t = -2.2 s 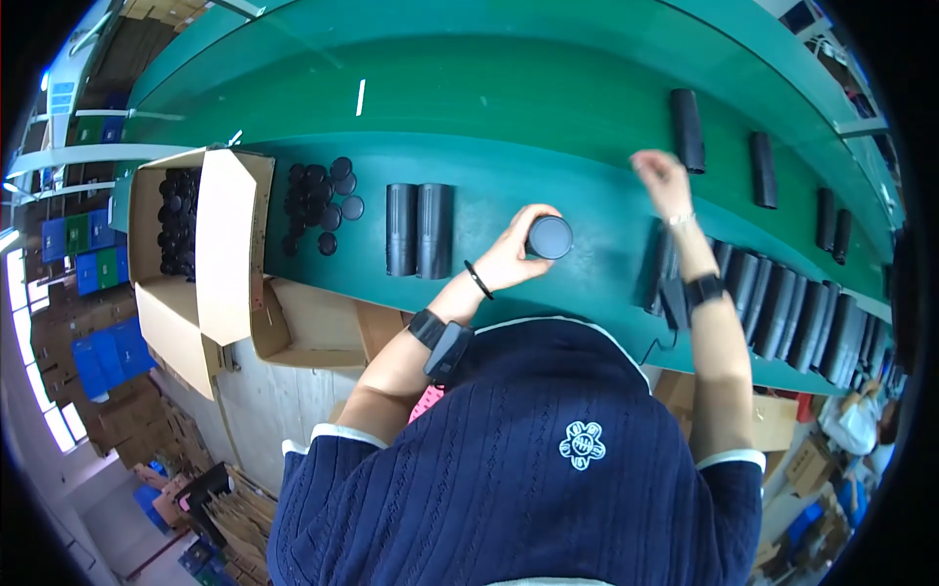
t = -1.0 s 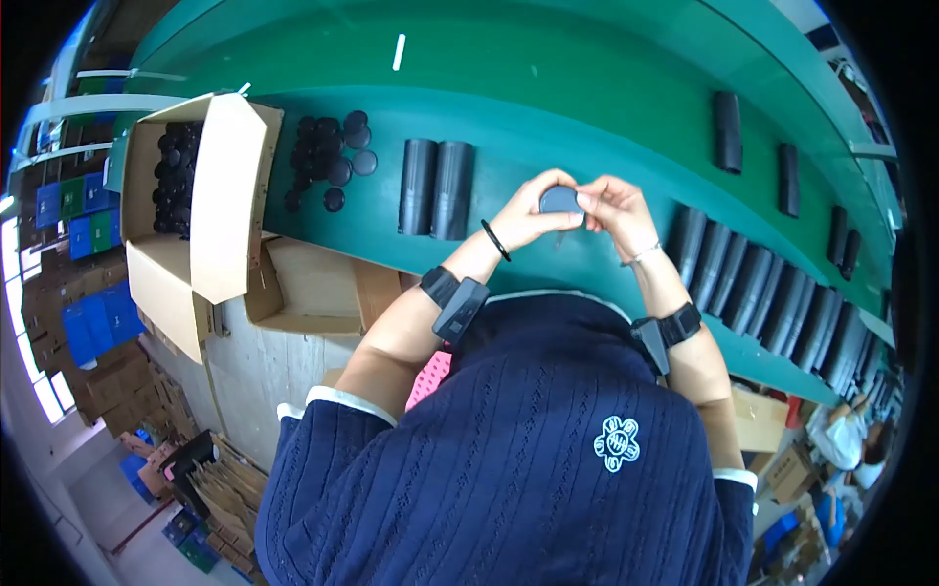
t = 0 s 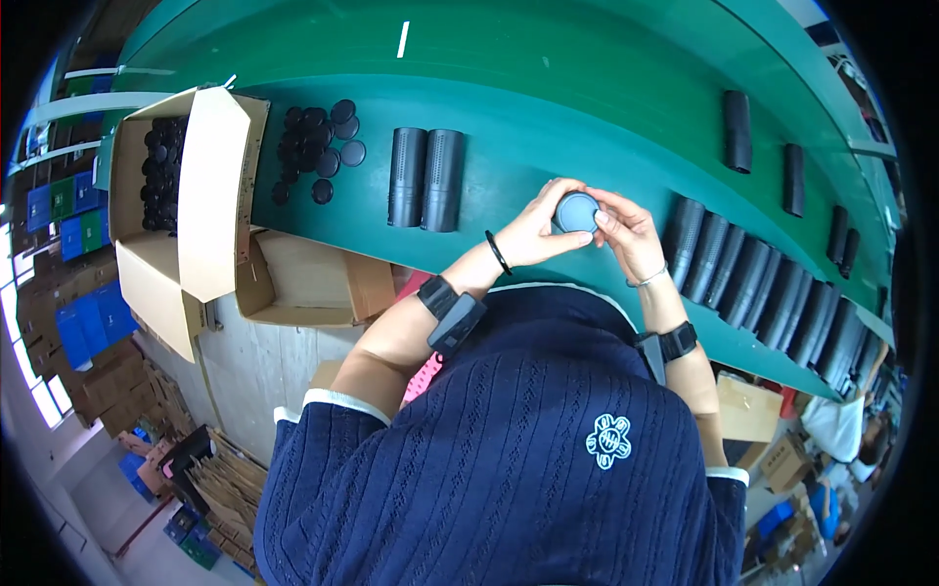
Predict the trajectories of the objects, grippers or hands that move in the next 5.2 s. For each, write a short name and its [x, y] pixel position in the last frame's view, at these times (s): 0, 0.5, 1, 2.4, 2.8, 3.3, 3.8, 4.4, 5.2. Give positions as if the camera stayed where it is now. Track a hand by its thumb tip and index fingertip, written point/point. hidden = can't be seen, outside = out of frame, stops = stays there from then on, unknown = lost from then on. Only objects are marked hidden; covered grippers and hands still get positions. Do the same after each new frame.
black cylindrical speaker housing: [575, 214] [587, 202] [591, 204] [567, 208] [651, 145] [725, 106] stops
black cylindrical speaker housing: [442, 180] [442, 180] [442, 180] [442, 180] [444, 174] [544, 171] [566, 210] [571, 204] [687, 87]
black cylindrical speaker housing: [406, 177] [406, 177] [406, 177] [406, 177] [406, 177] [406, 177] [406, 177] [406, 177] [483, 172]
left hand: [588, 242]/[585, 190] [581, 240]/[583, 191] [584, 246]/[593, 185] [583, 238]/[577, 182] [509, 165]/[471, 126] [543, 205]/[537, 149] [583, 238]/[580, 192] [584, 233]/[581, 179] [504, 187]/[485, 133]
right hand: [599, 217]/[589, 193] [594, 227]/[583, 192] [594, 226]/[595, 180] [571, 239]/[585, 180] [621, 173]/[655, 147] [672, 128]/[673, 108] [596, 216]/[583, 194] [569, 241]/[578, 183] [676, 111]/[688, 89]

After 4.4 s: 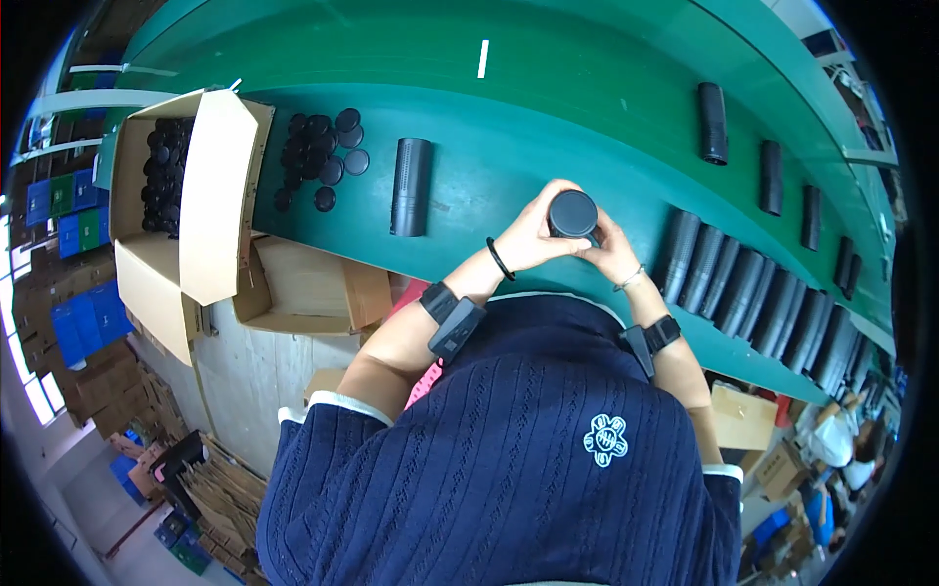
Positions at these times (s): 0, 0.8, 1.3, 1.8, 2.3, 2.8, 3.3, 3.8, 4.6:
black cylindrical speaker housing: [572, 217] [684, 106] [723, 128] stops
black cylindrical speaker housing: [411, 188] [486, 186] [551, 209] [553, 206] [556, 202] [545, 219] [516, 201] [524, 195] [667, 86]
left hand: [583, 245]/[581, 192] [506, 199]/[488, 146] [562, 236]/[557, 183] [566, 224]/[556, 180] [559, 223]/[549, 175] [554, 230]/[555, 197] [513, 199]/[522, 170] [480, 149]/[504, 140] [470, 196]/[477, 194]
right hand: [567, 252]/[577, 197] [674, 125]/[685, 104] [583, 205]/[572, 188] [571, 202]/[559, 181] [551, 222]/[563, 172] [565, 215]/[559, 196] [534, 186]/[526, 173] [544, 237]/[540, 169] [604, 279]/[602, 267]

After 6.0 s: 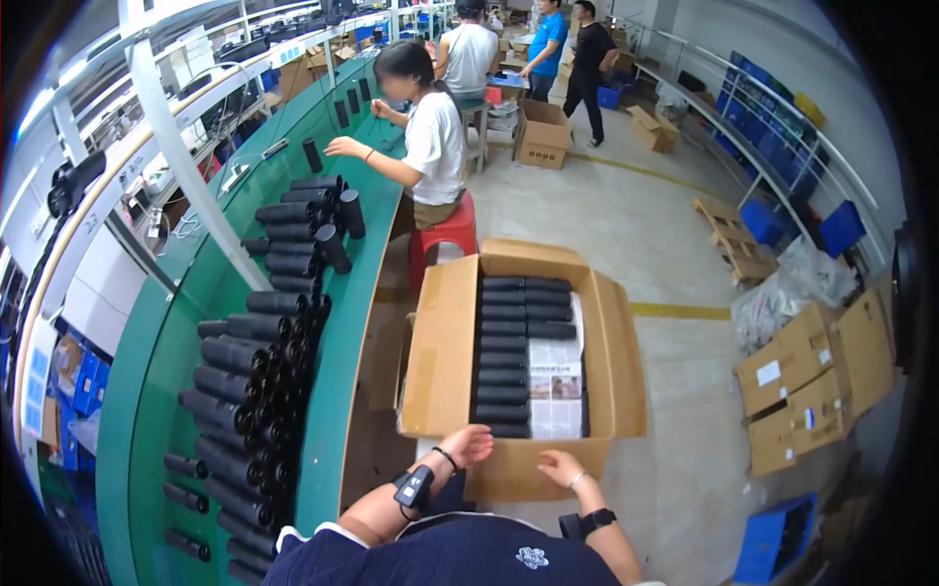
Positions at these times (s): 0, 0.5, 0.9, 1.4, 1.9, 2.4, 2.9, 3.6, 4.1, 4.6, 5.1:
left hand: [482, 428]/[488, 430] [495, 414]/[489, 428] [473, 466]/[477, 476] [477, 434]/[480, 441] [481, 425]/[484, 437] [458, 413]/[471, 427] [477, 407]/[476, 430] [490, 398]/[481, 406] [490, 394]/[477, 400] [487, 386]/[479, 388] [490, 380]/[479, 382]
right hand: [534, 470]/[535, 457] [544, 443]/[541, 434] [557, 434]/[551, 428] [541, 432]/[537, 427] [515, 445]/[525, 427] [514, 403]/[517, 385] [497, 336]/[495, 324] [500, 353]/[487, 343] [512, 357]/[500, 359] [514, 343]/[498, 354] [527, 348]/[510, 361]

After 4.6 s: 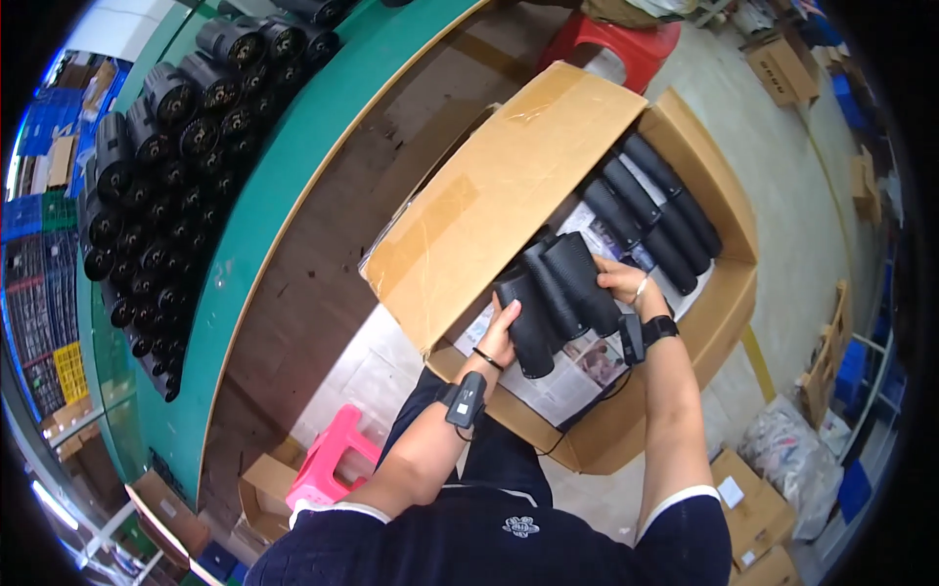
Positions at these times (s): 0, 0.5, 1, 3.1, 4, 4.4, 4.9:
bunch of black cylindrical housings: [556, 297] [558, 306] [582, 343] [121, 514] [122, 483] [124, 480] [135, 459]
left hand: [517, 300]/[511, 281] [525, 300]/[516, 275] [536, 317]/[533, 290] [167, 484]/[171, 466] [151, 432]/[163, 417] [158, 440]/[168, 425] [159, 434]/[169, 425]
right hand: [599, 281]/[570, 258] [608, 301]/[577, 281] [611, 340]/[589, 325] [152, 460]/[162, 448] [153, 426]/[159, 396] [163, 425]/[160, 419] [167, 395]/[162, 358]

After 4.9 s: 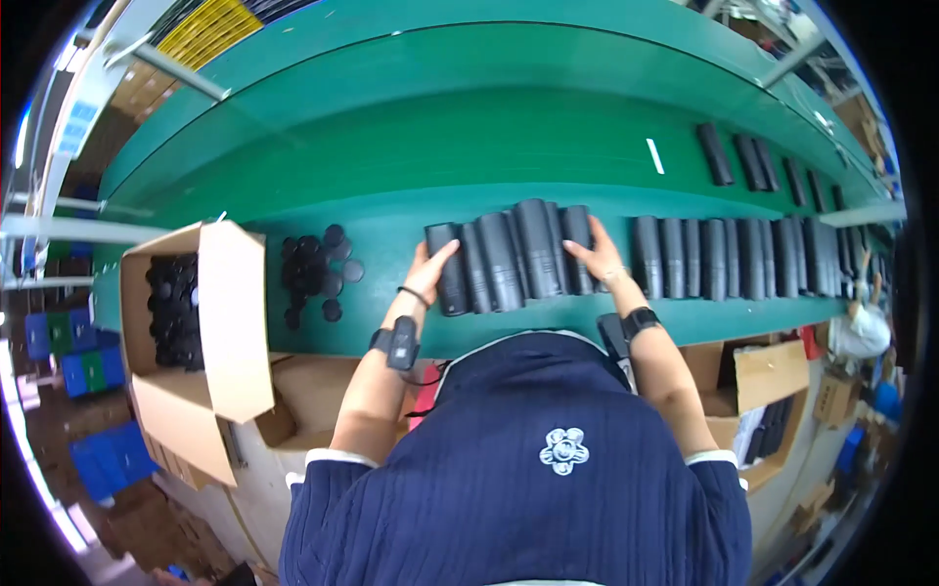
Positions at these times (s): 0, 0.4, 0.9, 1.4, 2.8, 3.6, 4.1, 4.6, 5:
bunch of black cylindrical housings: [511, 256] [478, 252] [461, 250] [445, 249] stops
black cylindrical speaker housing: [578, 249] [539, 242] [520, 246] [534, 246] [542, 246] [546, 247] [569, 262] [556, 248] [555, 259]
left hand: [455, 242]/[438, 239] [423, 248]/[406, 237] [409, 236]/[376, 229] [409, 234]/[375, 228] [440, 213]/[431, 190] [549, 250]/[549, 225] [577, 281]/[571, 240] [566, 271]/[555, 223] [561, 284]/[567, 239]
right hand: [566, 245]/[592, 216] [526, 244]/[548, 212] [506, 248]/[529, 214] [521, 248]/[545, 215] [529, 248]/[546, 216] [564, 237]/[552, 223] [586, 253]/[582, 251] [577, 232]/[571, 234] [582, 256]/[579, 250]

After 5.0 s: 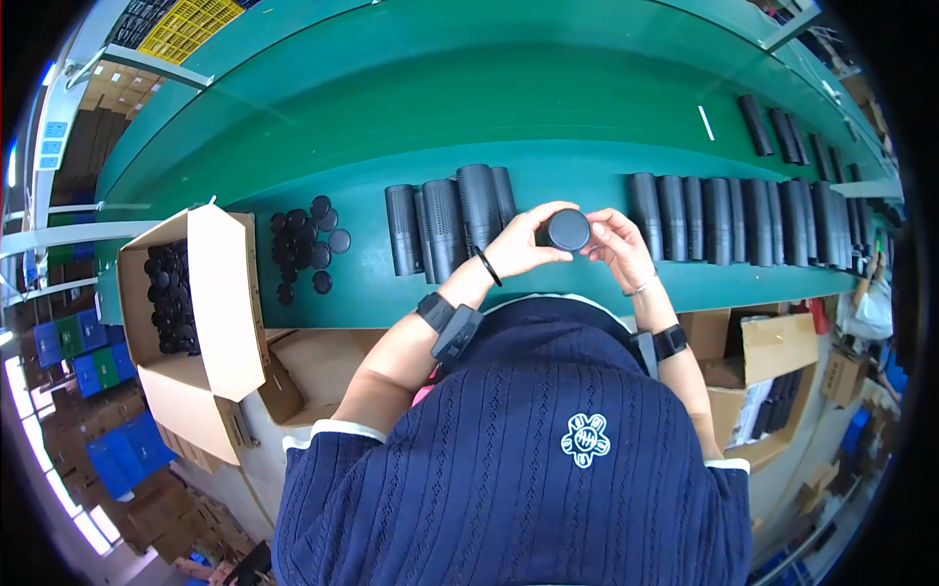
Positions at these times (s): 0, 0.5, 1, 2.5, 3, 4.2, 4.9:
black cylindrical speaker housing: [563, 231] [563, 248] [554, 233] [568, 219] [575, 228] [613, 108] [620, 88]
black cylindrical speaker housing: hidden hidden hidden hidden hidden [445, 227] [543, 226]
left hand: [570, 259]/[577, 209] [579, 278]/[581, 225] [558, 247]/[558, 200] [578, 246]/[576, 200] [581, 250]/[577, 202] [485, 194]/[431, 152] [548, 260]/[562, 195]
right hand: [594, 228]/[589, 221] [591, 253]/[592, 246] [564, 232]/[560, 217] [583, 233]/[584, 204] [579, 241]/[583, 202] [605, 119]/[630, 98] [596, 204]/[579, 199]

